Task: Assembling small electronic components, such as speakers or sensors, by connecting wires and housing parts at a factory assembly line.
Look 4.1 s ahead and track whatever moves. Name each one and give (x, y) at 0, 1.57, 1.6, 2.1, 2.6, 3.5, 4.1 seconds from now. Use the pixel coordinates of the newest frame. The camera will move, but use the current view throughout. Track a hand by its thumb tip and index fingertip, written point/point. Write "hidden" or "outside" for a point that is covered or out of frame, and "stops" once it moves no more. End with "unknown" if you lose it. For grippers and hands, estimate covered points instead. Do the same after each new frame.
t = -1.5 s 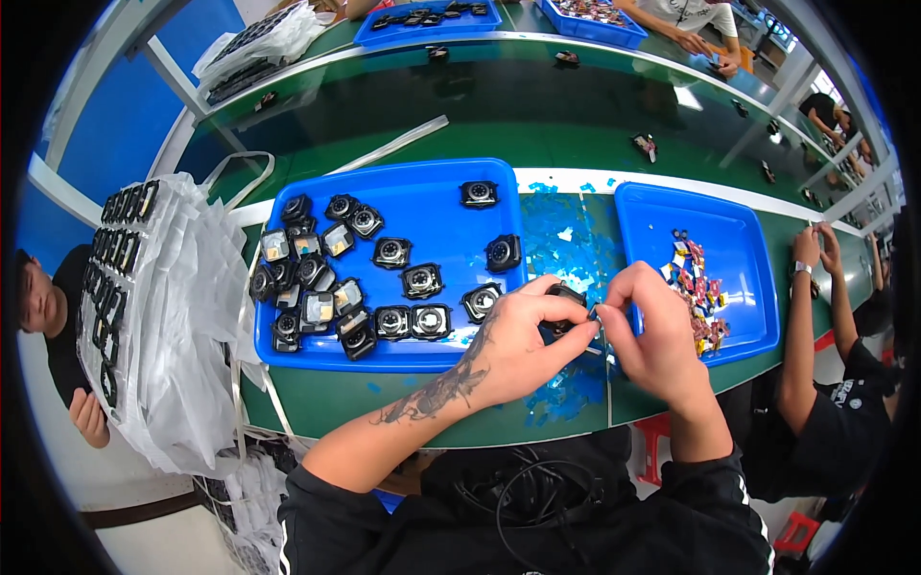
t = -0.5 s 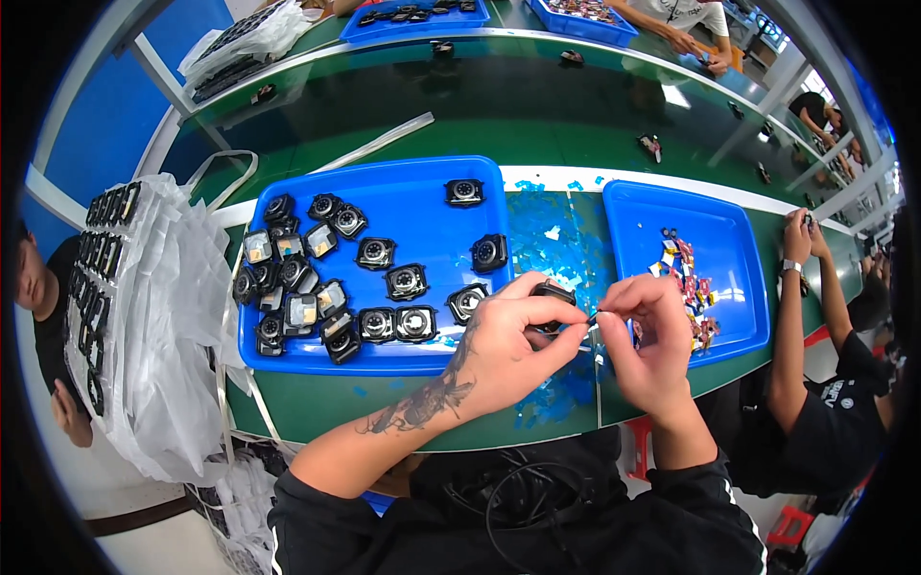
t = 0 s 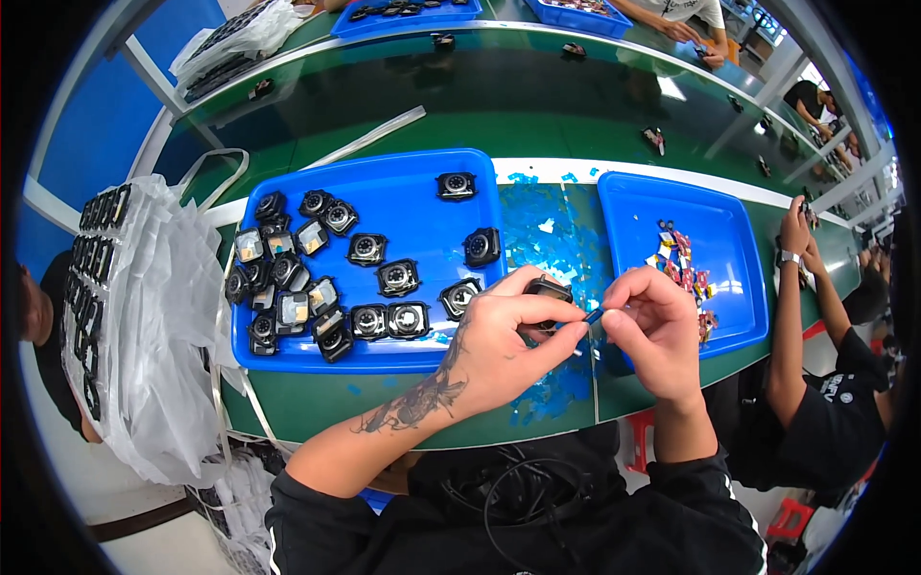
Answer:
black watch case: (547, 298) (564, 271) (567, 269) (574, 272) (564, 271) (572, 308) (568, 304)
red circuit board with battery: (587, 321) (575, 313) (575, 313) (576, 319) (570, 309) (592, 325) (575, 321)
left hand: (576, 334)/(580, 318) (559, 306)/(566, 247) (559, 306)/(567, 248) (557, 312)/(567, 252) (549, 291)/(561, 233) (562, 338)/(580, 325) (563, 331)/(589, 280)
right hand: (604, 315)/(613, 298) (573, 300)/(578, 289) (572, 299)/(578, 289) (569, 298)/(578, 291) (571, 333)/(583, 298) (596, 339)/(607, 305) (583, 319)/(619, 255)

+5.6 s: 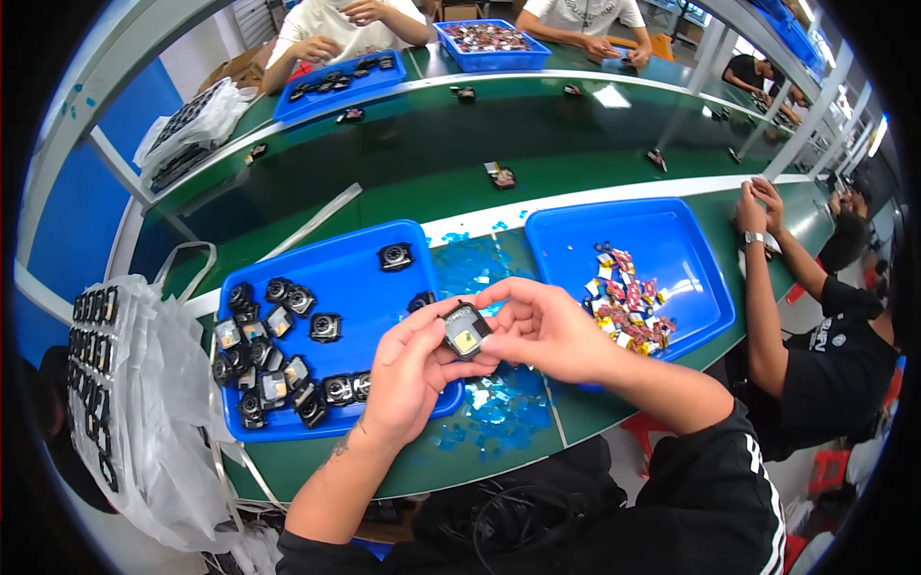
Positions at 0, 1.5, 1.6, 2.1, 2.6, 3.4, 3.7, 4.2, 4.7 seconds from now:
black watch case: (465, 331) (433, 323) (435, 319) (466, 343) (454, 336) (467, 328) (479, 327) (488, 328) (480, 330)
red circuit board with battery: hidden (487, 339) (485, 348) (505, 374) (486, 344) (463, 348) (477, 353) (482, 355) (497, 354)
left hand: (438, 317)/(471, 303) (454, 321)/(455, 286) (486, 346)/(491, 316) (508, 367)/(506, 355) (494, 349)/(498, 332) (481, 341)/(482, 304) (489, 350)/(488, 303) (490, 355)/(492, 307) (475, 343)/(466, 292)
right hand: (489, 333)/(483, 314) (521, 337)/(519, 316) (517, 342)/(517, 322) (520, 344)/(519, 354) (506, 343)/(500, 328) (493, 339)/(496, 324) (503, 341)/(504, 329) (502, 342)/(507, 338) (524, 334)/(535, 311)

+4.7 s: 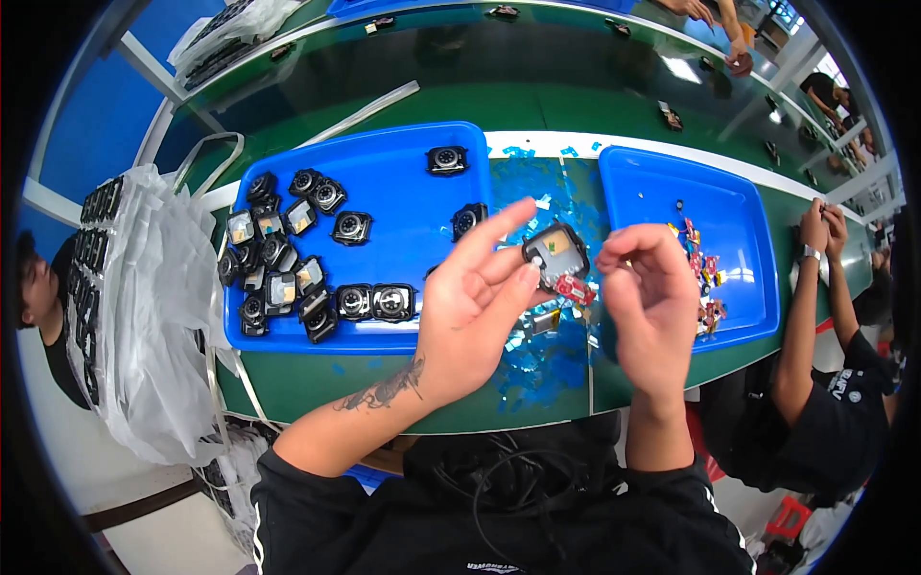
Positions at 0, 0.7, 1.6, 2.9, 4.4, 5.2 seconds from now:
black watch case: (555, 254) (564, 284) (562, 277) (651, 111) stops
black watch case: (353, 227) (353, 227) (353, 227) (475, 210) (456, 212) (509, 248)
red circuit board with battery: (574, 289) (586, 310) (553, 294) (642, 105) stops
red circuit board with battery: hidden hidden hidden hidden (525, 265) (566, 289)
left hand: (534, 271)/(533, 209) (548, 320)/(569, 298) (558, 302)/(560, 227) (459, 202)/(490, 186) (468, 205)/(468, 190) (542, 293)/(544, 274)
right hand: (592, 274)/(610, 251) (598, 309)/(608, 295) (568, 297)/(593, 255) (686, 213)/(688, 210) (524, 257)/(524, 241) (576, 273)/(570, 271)

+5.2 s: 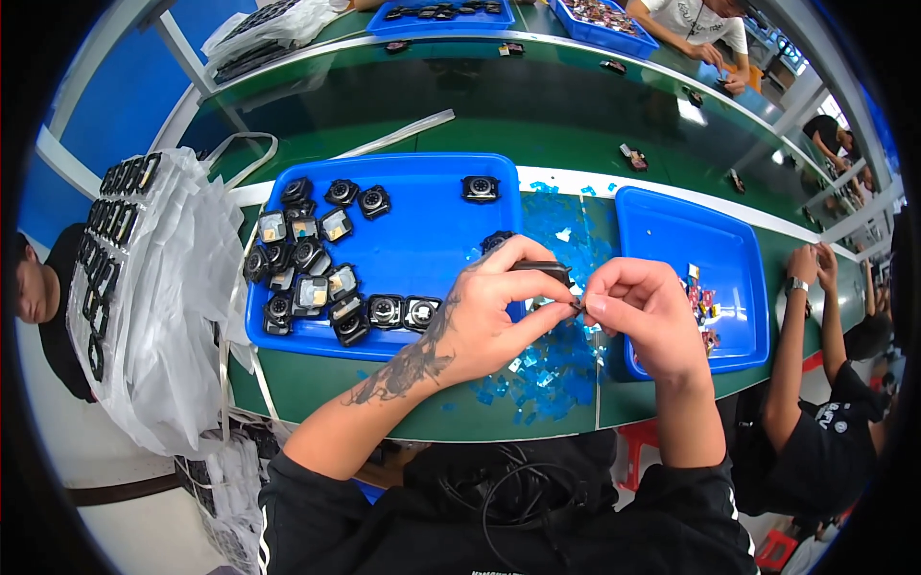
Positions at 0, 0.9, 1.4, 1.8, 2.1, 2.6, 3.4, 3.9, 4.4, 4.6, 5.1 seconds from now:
black watch case: (541, 272) (542, 272) (547, 268) (548, 270) (568, 264) (577, 266) (592, 283) (587, 286) (576, 305) (578, 303) (582, 295)
red circuit board with battery: (584, 310) (577, 301) (581, 291) (558, 310) (574, 301) (583, 309) (582, 314) (598, 326) (594, 322) (587, 317) (582, 312)
left hand: (563, 313)/(565, 297) (564, 296)/(567, 286) (560, 291)/(568, 276) (550, 282)/(551, 251) (561, 291)/(564, 257) (566, 290)/(573, 248) (569, 309)/(579, 263) (558, 307)/(600, 281) (570, 329)/(580, 312) (568, 330)/(581, 314) (570, 327)/(589, 288)
right hand: (595, 297)/(589, 295) (585, 288)/(583, 270) (582, 281)/(587, 264) (567, 298)/(572, 289) (580, 281)/(581, 274) (581, 291)/(589, 280) (596, 291)/(617, 297) (599, 323)/(609, 301) (604, 329)/(610, 314) (597, 325)/(607, 311) (593, 316)/(613, 293)

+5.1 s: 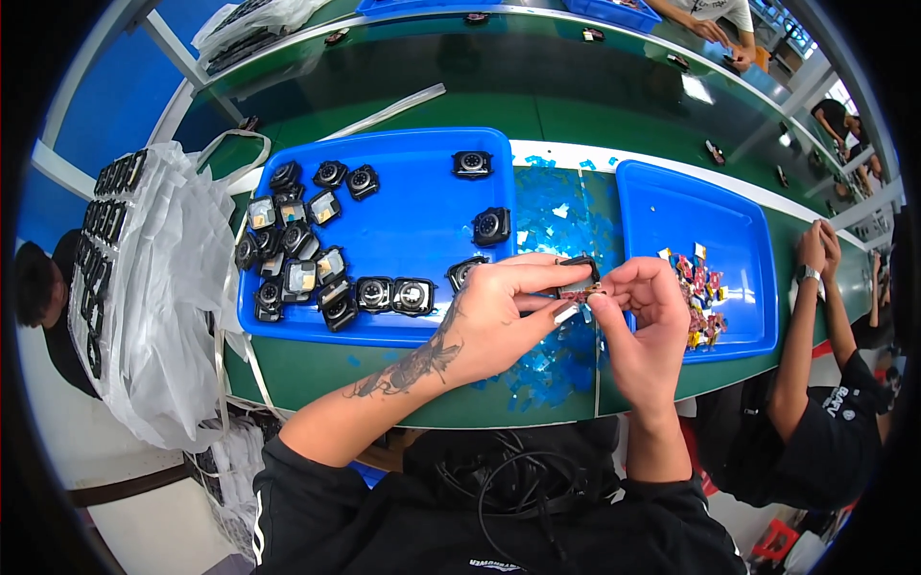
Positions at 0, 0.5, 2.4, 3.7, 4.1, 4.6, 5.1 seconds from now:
black watch case: (577, 276) (568, 281) (645, 129) stops
black watch case: (492, 226) (492, 226) (550, 286) (551, 253) (546, 261) (540, 254) (556, 263)
red circuit board with battery: (578, 295) (569, 300) (644, 120) stops
red circuit board with battery: hidden hidden hidden (619, 316) (591, 311) (576, 308) (587, 290)
left hand: (567, 309)/(587, 268) (573, 305)/(584, 245) (552, 271)/(564, 261) (588, 324)/(593, 283) (570, 307)/(569, 297) (566, 296)/(559, 294) (567, 285)/(580, 244)
right hand: (592, 299)/(613, 274) (578, 303)/(599, 259) (616, 276)/(615, 260) (637, 292)/(650, 284) (587, 283)/(596, 276) (607, 311)/(607, 299) (609, 304)/(617, 287)

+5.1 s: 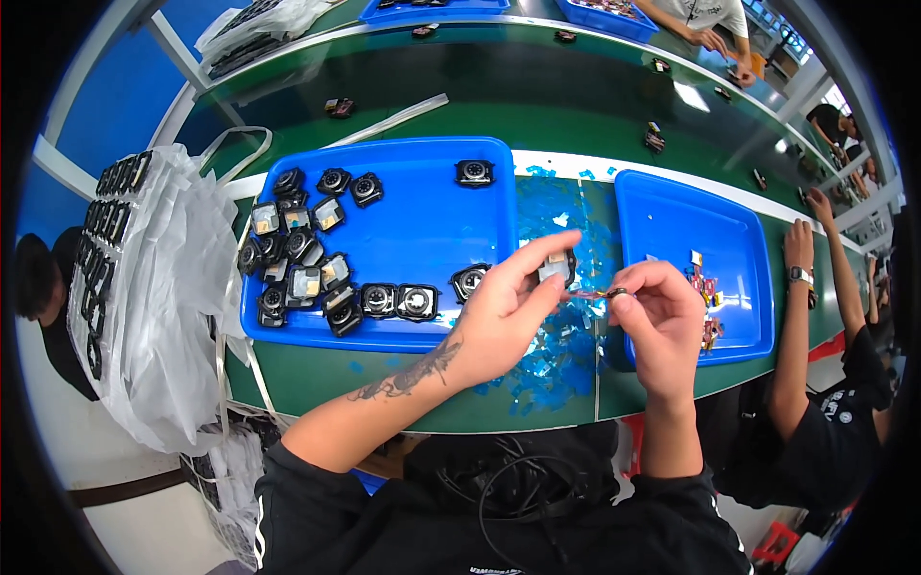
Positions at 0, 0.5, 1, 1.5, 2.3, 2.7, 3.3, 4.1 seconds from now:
black watch case: (557, 270) (574, 265) (580, 268) (581, 269) (581, 273) (570, 284) (571, 278) (580, 259)
red circuit board with battery: (587, 296) (569, 304) (572, 313) (572, 314) (594, 298) (594, 315) (589, 307) (567, 273)
left hand: (567, 291)/(579, 251) (561, 298)/(575, 248) (564, 295)/(579, 249) (564, 298)/(578, 251) (560, 288)/(587, 229) (565, 312)/(588, 284) (576, 314)/(588, 296) (542, 303)/(557, 226)
right hand: (608, 310)/(616, 293) (576, 285)/(584, 276) (577, 294)/(586, 289) (581, 293)/(588, 287) (593, 313)/(611, 282) (604, 317)/(603, 300) (597, 312)/(616, 288) (594, 271)/(606, 228)

